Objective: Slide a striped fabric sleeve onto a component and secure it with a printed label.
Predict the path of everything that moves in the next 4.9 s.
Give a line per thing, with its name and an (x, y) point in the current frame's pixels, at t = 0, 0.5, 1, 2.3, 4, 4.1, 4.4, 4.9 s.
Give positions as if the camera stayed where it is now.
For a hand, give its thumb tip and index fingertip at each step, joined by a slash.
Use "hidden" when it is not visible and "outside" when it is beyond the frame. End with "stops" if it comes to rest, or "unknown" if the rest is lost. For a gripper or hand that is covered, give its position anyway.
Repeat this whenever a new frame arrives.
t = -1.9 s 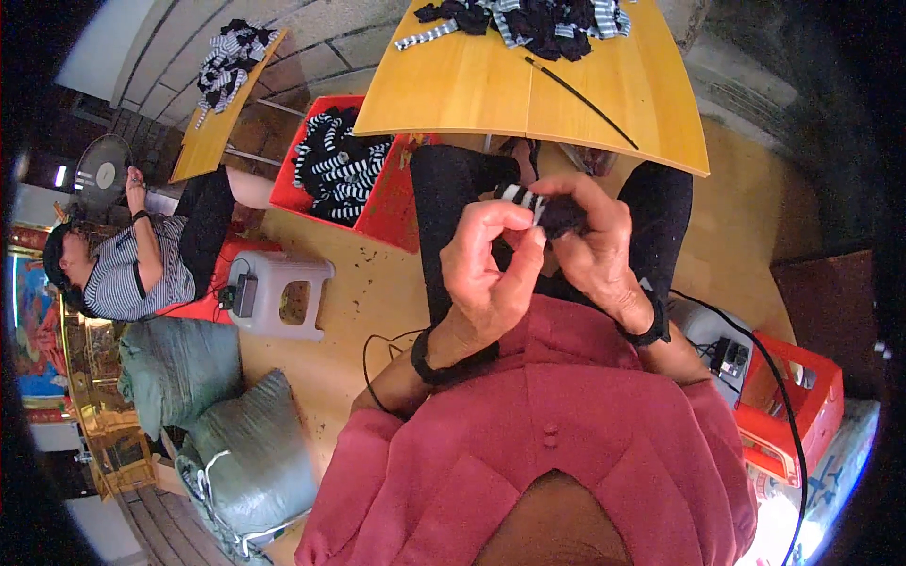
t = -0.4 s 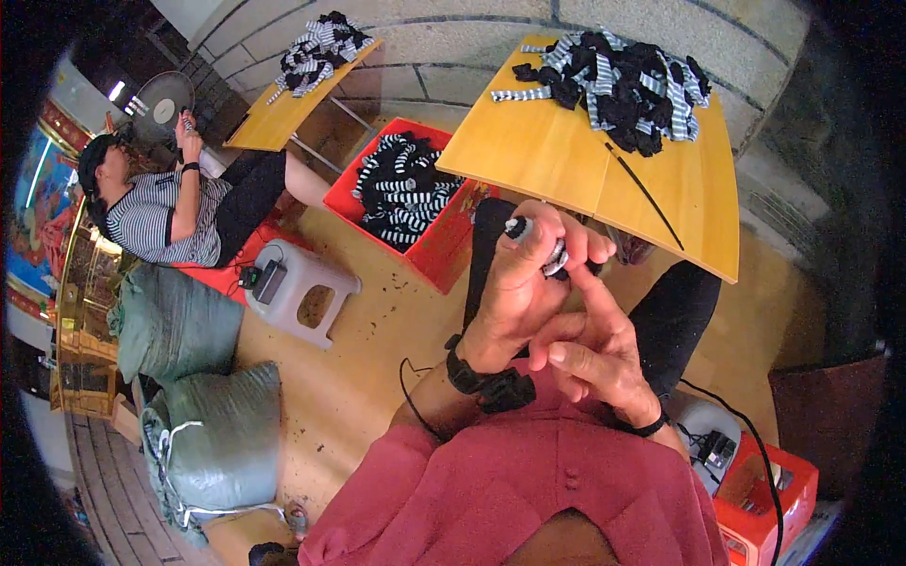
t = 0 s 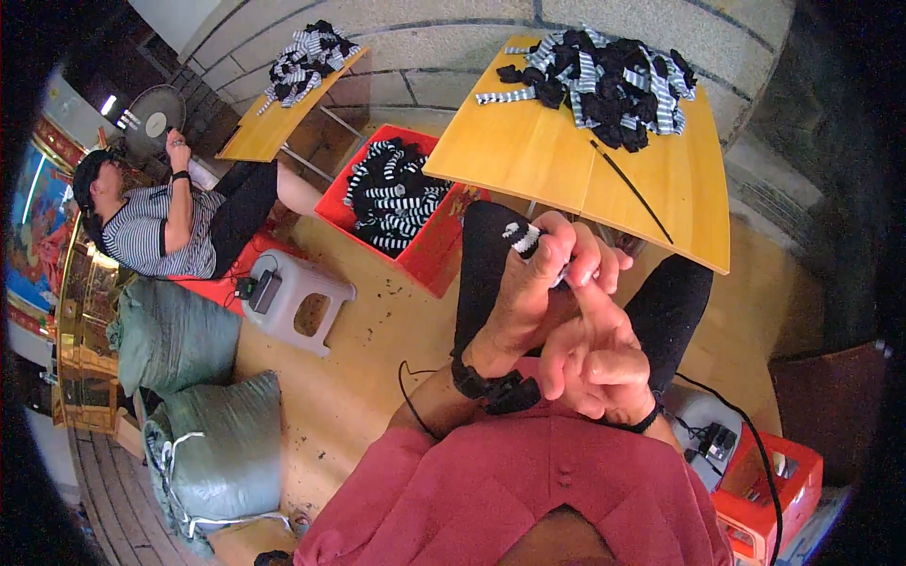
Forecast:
black-and-white striped fabric sleeve with black boot end: (538, 252) (523, 256) (541, 253) (494, 230) (504, 264) (505, 266) (513, 278) (502, 254)
thin black rod: (633, 190) (633, 190) (633, 190) (564, 280) (564, 300) (563, 299) (577, 321) (574, 319)
left hand: (551, 245)/(565, 263) (514, 213)/(546, 233) (524, 200)/(546, 240) (443, 175)/(471, 194) (427, 141)/(464, 183) (425, 138)/(461, 180) (484, 188)/(518, 226) (500, 189)/(538, 222)
right hand: (588, 359)/(560, 256) (562, 366)/(547, 261) (557, 338)/(550, 254) (610, 325)/(609, 311) (583, 337)/(577, 329) (585, 337)/(579, 328) (585, 336)/(578, 329) (574, 329)/(566, 320)

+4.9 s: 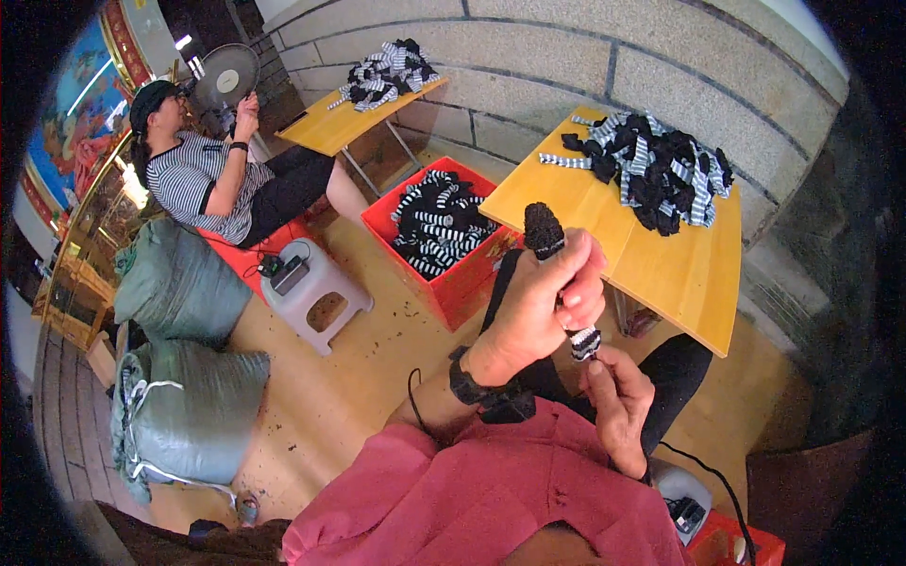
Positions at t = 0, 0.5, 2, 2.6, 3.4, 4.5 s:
black-and-white striped fabric sleeve with black boot end: (562, 283) (563, 289) (578, 294) (594, 295) (530, 278) (590, 300)
left hand: (573, 234)/(594, 266) (593, 263)/(614, 285) (600, 285)/(619, 287) (591, 296)/(579, 288) (485, 222)/(481, 210) (590, 290)/(577, 289)
right hand: (593, 366)/(587, 358) (600, 376)/(598, 367) (599, 366)/(600, 335) (605, 370)/(618, 346) (572, 380)/(576, 344) (602, 377)/(605, 347)

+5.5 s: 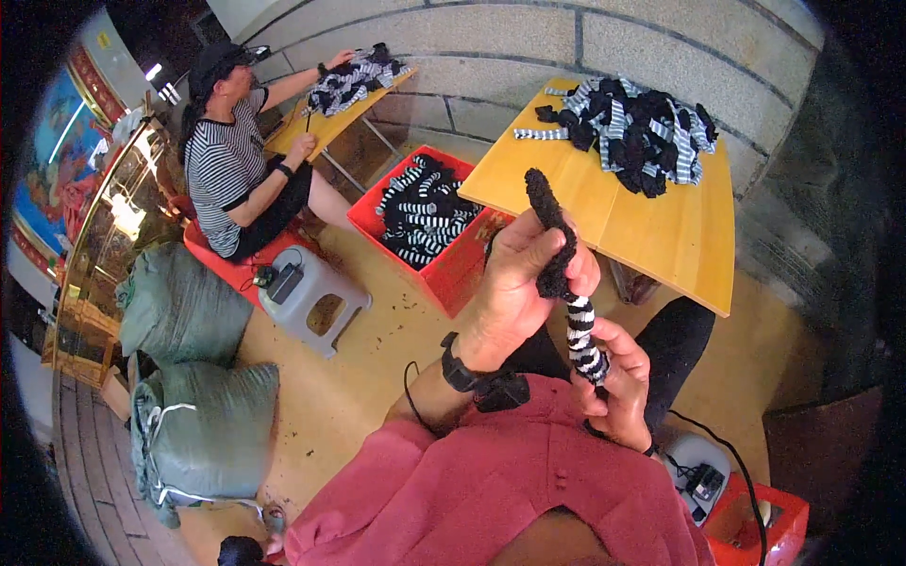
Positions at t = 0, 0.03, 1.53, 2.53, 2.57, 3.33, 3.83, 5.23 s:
black-and-white striped fabric sleeve with black boot end: (569, 283) (569, 283) (551, 253) (554, 243) (558, 245) (568, 254) (569, 272) (561, 260)
left hand: (544, 233)/(563, 231) (548, 233)/(565, 231) (503, 195)/(518, 190) (514, 191)/(562, 187) (516, 192)/(565, 190) (523, 173)/(561, 173) (532, 204)/(566, 211) (525, 210)/(563, 202)
right hand: (603, 358)/(585, 325) (602, 356)/(585, 323) (594, 367)/(597, 335) (591, 359)/(602, 320) (590, 359)/(605, 319) (589, 359)/(588, 316) (586, 358)/(598, 314) (588, 352)/(589, 309)

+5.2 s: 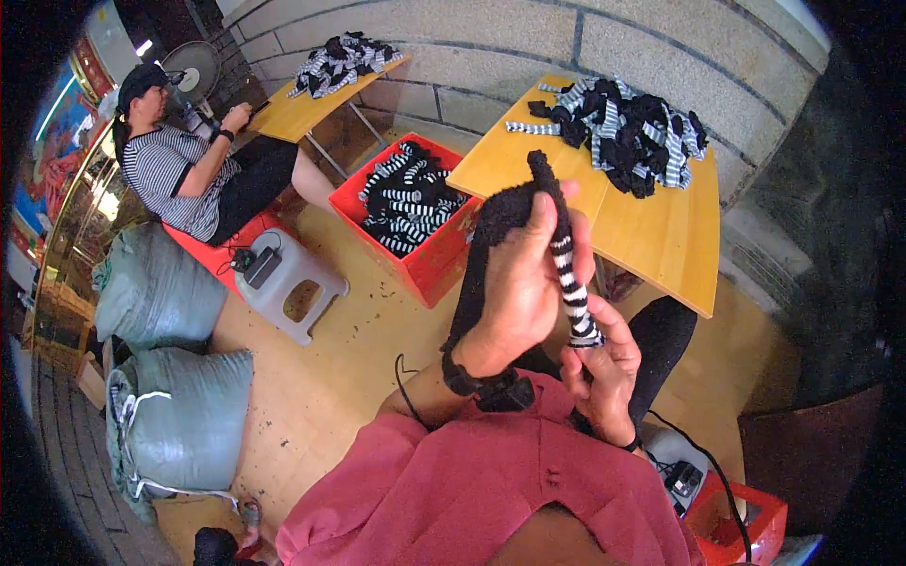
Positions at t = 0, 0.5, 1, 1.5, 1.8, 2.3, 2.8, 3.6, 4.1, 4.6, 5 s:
black-and-white striped fabric sleeve with black boot end: (562, 252) (553, 245) (583, 258) (564, 268) (572, 259) (555, 239) (588, 258) (591, 275) (548, 221) (493, 219) (531, 239)
thin black rod: hidden hidden hidden hidden hidden hidden hidden hidden (583, 327) (639, 218) (642, 229)
left hand: (532, 199)/(569, 194) (519, 177)/(545, 173) (546, 208)/(575, 220) (535, 180)/(570, 209) (556, 199)/(588, 233) (530, 172)/(568, 193) (589, 212)/(612, 201) (603, 226)/(621, 250) (536, 177)/(545, 183) (501, 176)/(496, 182) (550, 198)/(541, 202)
right hand: (583, 346)/(584, 303) (579, 351)/(578, 319) (590, 356)/(588, 303) (578, 356)/(593, 309) (583, 349)/(586, 304) (590, 348)/(601, 305) (601, 348)/(615, 294) (616, 361)/(592, 302) (596, 351)/(586, 321) (653, 254)/(657, 247) (659, 252)/(664, 249)

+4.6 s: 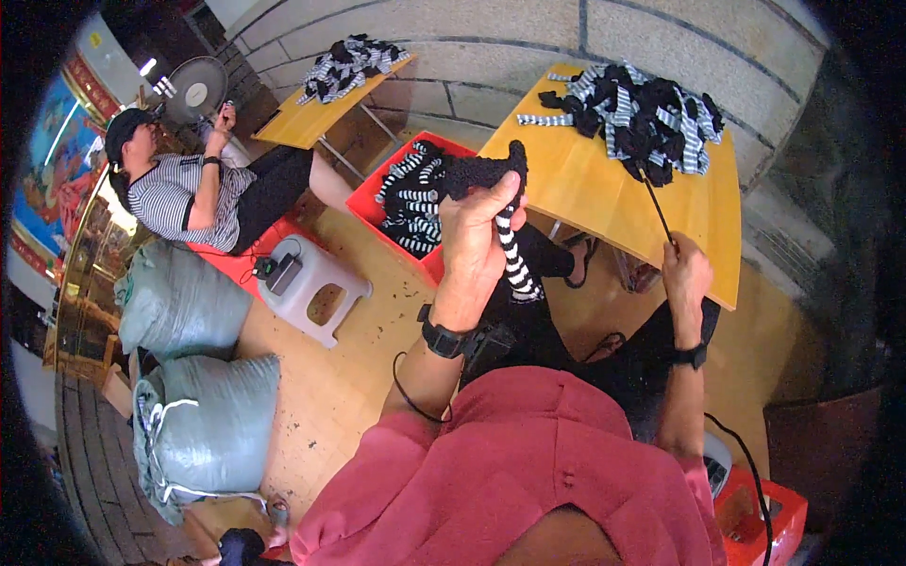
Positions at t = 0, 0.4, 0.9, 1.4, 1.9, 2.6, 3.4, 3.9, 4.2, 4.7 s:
black-and-white striped fabric sleeve with black boot end: (504, 221) (544, 240) (597, 280) (608, 291) (586, 280) (542, 247) (553, 300) (535, 289) (485, 261) (430, 240)
thin black rod: (658, 209) (662, 221) stops
left hand: (510, 176)/(505, 182) (562, 196)/(553, 201) (614, 234)/(612, 226) (622, 252)/(617, 235) (585, 209)/(596, 226) (542, 196)/(569, 217) (577, 259)/(570, 293) (552, 255)/(561, 267) (490, 255)/(500, 253) (423, 222)/(443, 227)
right hand: (673, 247)/(677, 240) (680, 244)/(685, 241) (634, 222)/(623, 210) (654, 226)/(634, 216) (583, 276)/(575, 280) (563, 310)/(559, 323) (585, 246)/(572, 235) (586, 232)/(577, 236) (562, 234)/(557, 224) (487, 345)/(475, 314)

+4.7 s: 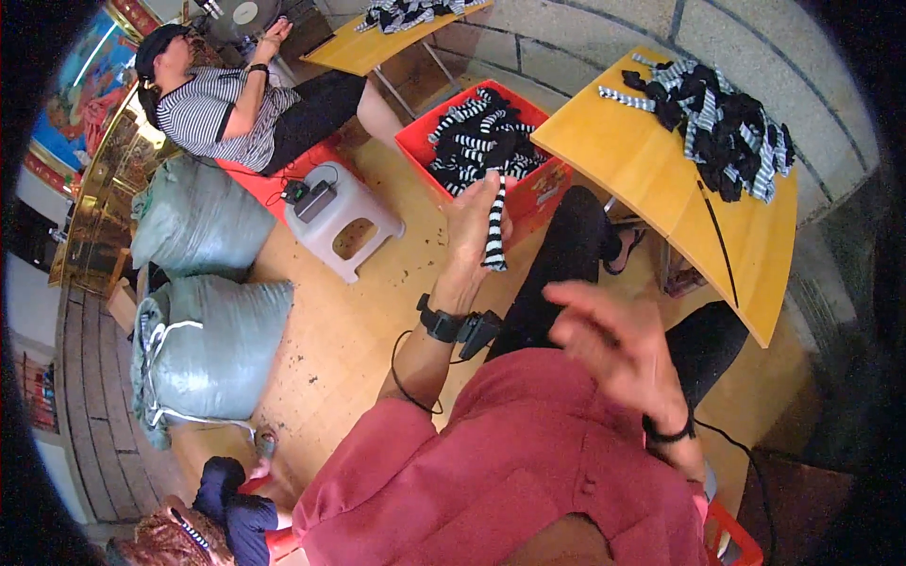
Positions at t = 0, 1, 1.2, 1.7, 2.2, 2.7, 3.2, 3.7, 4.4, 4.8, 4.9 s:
black-and-white striped fabric sleeve with black boot end: (498, 198) (572, 211) (580, 219) (597, 242) (610, 265) (608, 265) (605, 282) (617, 267) (654, 210) (636, 156) (640, 159)
left hand: (496, 177)/(514, 186) (564, 183)/(565, 195) (580, 202)/(581, 207) (605, 210)/(605, 223) (631, 249)/(628, 243) (614, 226)/(619, 229) (612, 242)/(624, 251) (627, 267)/(626, 265) (655, 211)/(665, 222) (650, 169)/(647, 155) (654, 172)/(649, 156)
right hand: (561, 337)/(555, 299) (601, 292)/(590, 292) (594, 301)/(586, 302) (588, 317)/(579, 327) (649, 261)/(651, 238) (647, 260)/(639, 259) (651, 253)/(640, 253) (677, 243)/(654, 241) (712, 213)/(717, 210) (706, 230)/(710, 227) (684, 217)/(685, 215)

